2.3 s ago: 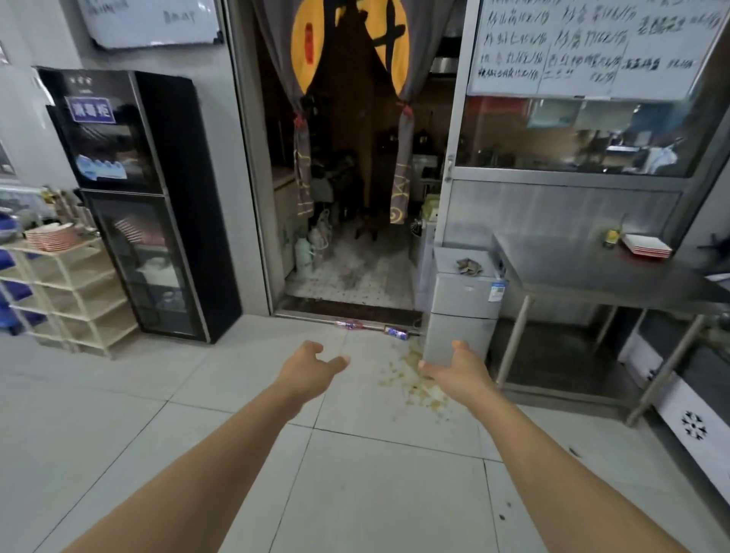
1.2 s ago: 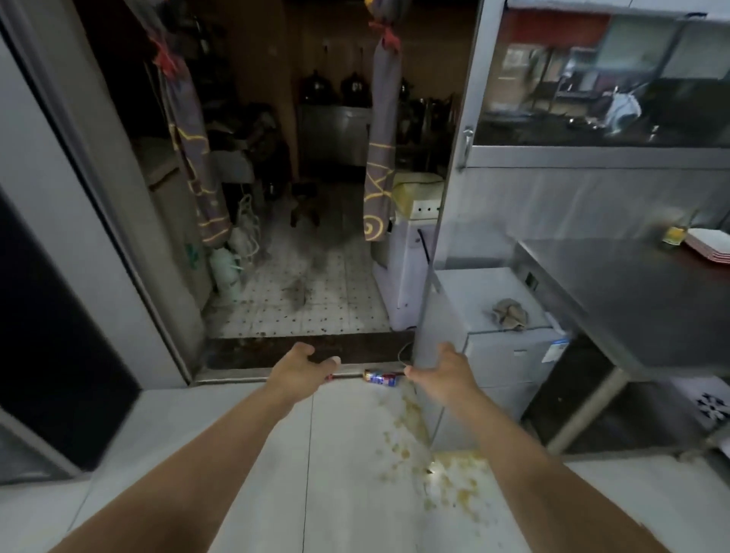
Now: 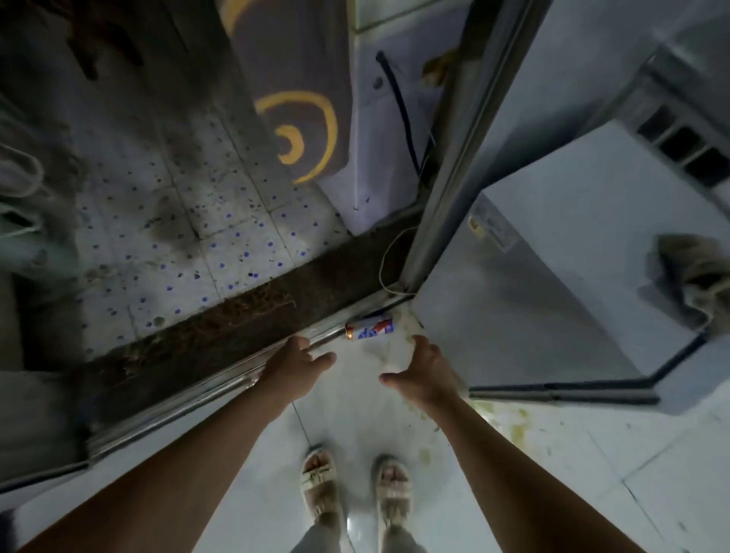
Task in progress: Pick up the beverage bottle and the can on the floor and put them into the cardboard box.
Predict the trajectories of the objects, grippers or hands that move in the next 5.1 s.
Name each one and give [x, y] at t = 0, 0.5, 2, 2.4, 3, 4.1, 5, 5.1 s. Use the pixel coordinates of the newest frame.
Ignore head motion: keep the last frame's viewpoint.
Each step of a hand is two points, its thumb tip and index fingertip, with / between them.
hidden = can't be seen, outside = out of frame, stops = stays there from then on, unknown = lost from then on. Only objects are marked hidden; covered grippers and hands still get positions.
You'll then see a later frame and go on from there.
pink plastic beverage bottle: [280, 371] [280, 371] [279, 370] [292, 381] [344, 368] outside hidden hidden
Pabst Blue Ribbon beer can: [370, 327] [370, 327] [329, 362] [345, 365] [409, 387] hidden hidden hidden
left hand: [333, 357]/[310, 357] [346, 342]/[331, 337] [281, 384]/[269, 362] [297, 395]/[283, 375] [350, 388]/[331, 357] outside unknown
right hand: [378, 373]/[412, 336] [375, 350]/[392, 327] [327, 378]/[339, 357] [341, 382]/[355, 365] [391, 398]/[420, 389] unknown

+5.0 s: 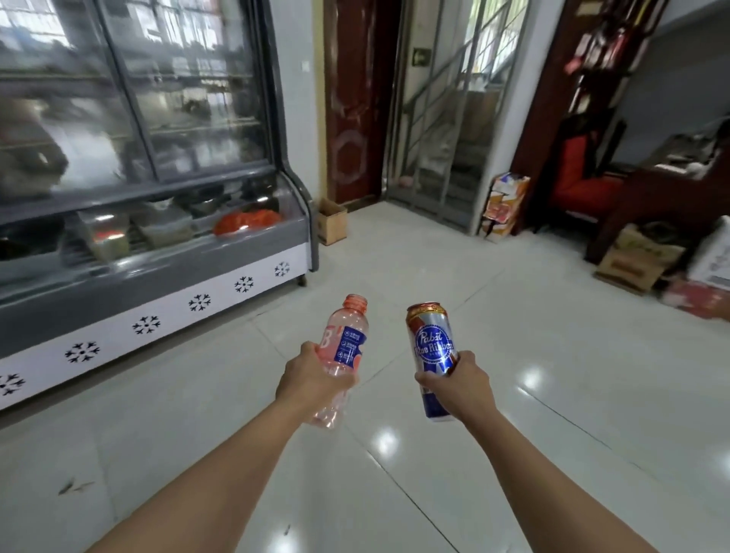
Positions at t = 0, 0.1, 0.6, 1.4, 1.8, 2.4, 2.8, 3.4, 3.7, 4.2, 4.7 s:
pink plastic beverage bottle: [339, 358] [365, 329] [446, 239] [451, 175] [449, 161] [442, 146] [436, 134] [418, 129] [401, 127] [379, 126] [366, 133]
Pabst Blue Ribbon beer can: [435, 359] [452, 334] [509, 243] [494, 178] [484, 159] [469, 142] [457, 133] [430, 128] [411, 126] [385, 121] [363, 127]
left hand: [358, 375]/[326, 353] [383, 344]/[354, 324] [462, 246]/[436, 237] [462, 178]/[444, 175] [458, 162]/[442, 160] [450, 146]/[437, 145] [443, 135]/[431, 134] [424, 129]/[414, 130] [406, 127]/[398, 127] [383, 125]/[375, 127] [369, 132]/[365, 135]
right hand: [417, 376]/[449, 359] [436, 348]/[466, 335] [501, 251]/[519, 245] [487, 182]/[500, 180] [479, 163]/[487, 162] [466, 144]/[471, 144] [455, 135]/[459, 136] [429, 129]/[431, 129] [411, 127]/[412, 127] [386, 121]/[385, 122] [366, 128]/[361, 129]

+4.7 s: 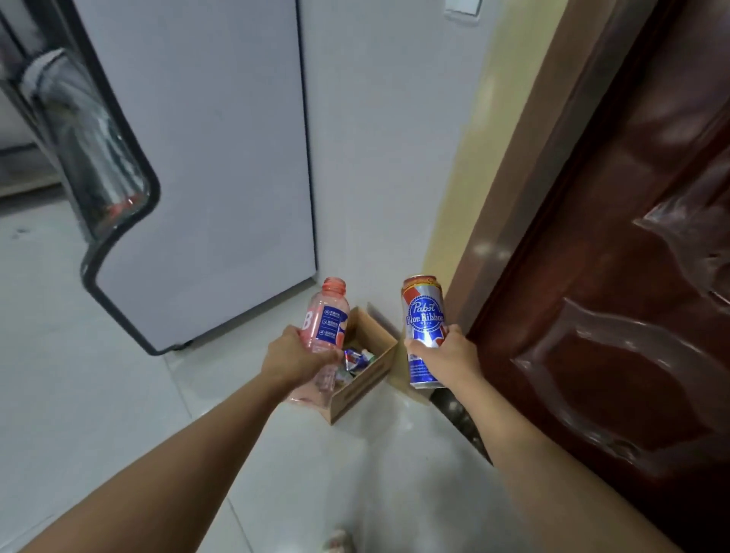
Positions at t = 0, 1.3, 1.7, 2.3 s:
pink plastic beverage bottle: [322, 341] [332, 345] [333, 366] [332, 369]
Pabst Blue Ribbon beer can: [425, 331] [362, 324] [352, 353] [355, 360]
left hand: [341, 350]/[309, 336] [341, 339]/[324, 350] [341, 362]/[325, 370] [342, 369]/[327, 372]
right hand: [405, 339]/[438, 331] [356, 331]/[366, 323] [347, 359]/[357, 348] [352, 366]/[359, 349]

